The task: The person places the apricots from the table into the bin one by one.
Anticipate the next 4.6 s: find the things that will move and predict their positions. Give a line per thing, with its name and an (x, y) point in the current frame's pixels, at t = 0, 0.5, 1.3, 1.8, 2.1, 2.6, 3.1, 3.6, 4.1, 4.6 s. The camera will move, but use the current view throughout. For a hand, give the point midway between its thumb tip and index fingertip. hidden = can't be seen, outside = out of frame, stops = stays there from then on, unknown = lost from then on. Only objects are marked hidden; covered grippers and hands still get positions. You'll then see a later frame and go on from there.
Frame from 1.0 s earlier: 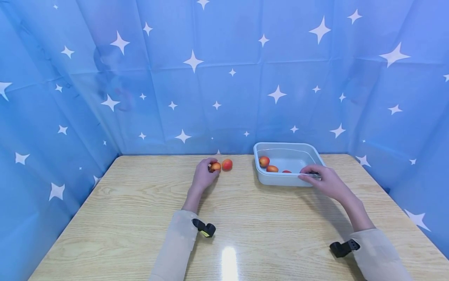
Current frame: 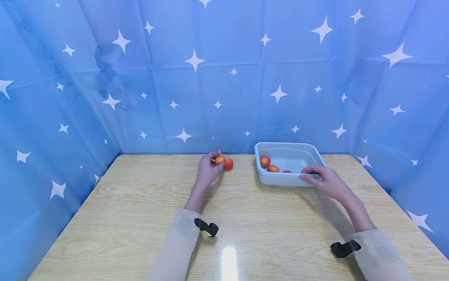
yellow-orange apricot: (220, 160) (233, 157) (255, 161) (263, 163) (267, 165) stops
left hand: (228, 159) (241, 157) (264, 161) (272, 163) (272, 163) (267, 158) (256, 152) (242, 153) (238, 160) (236, 163)

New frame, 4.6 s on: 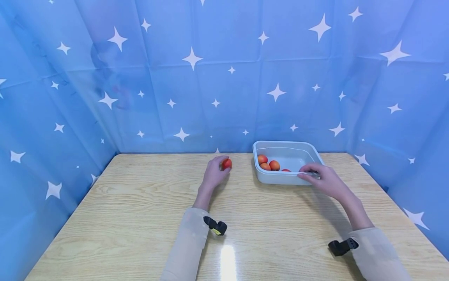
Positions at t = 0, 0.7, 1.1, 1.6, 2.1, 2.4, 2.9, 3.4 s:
red-orange apricot: (227, 164) (227, 165) (229, 161) (232, 157) (241, 155) (250, 157) (262, 162) (264, 166)
left hand: (234, 162) (235, 165) (236, 160) (240, 156) (250, 155) (258, 157) (271, 163) (270, 163)

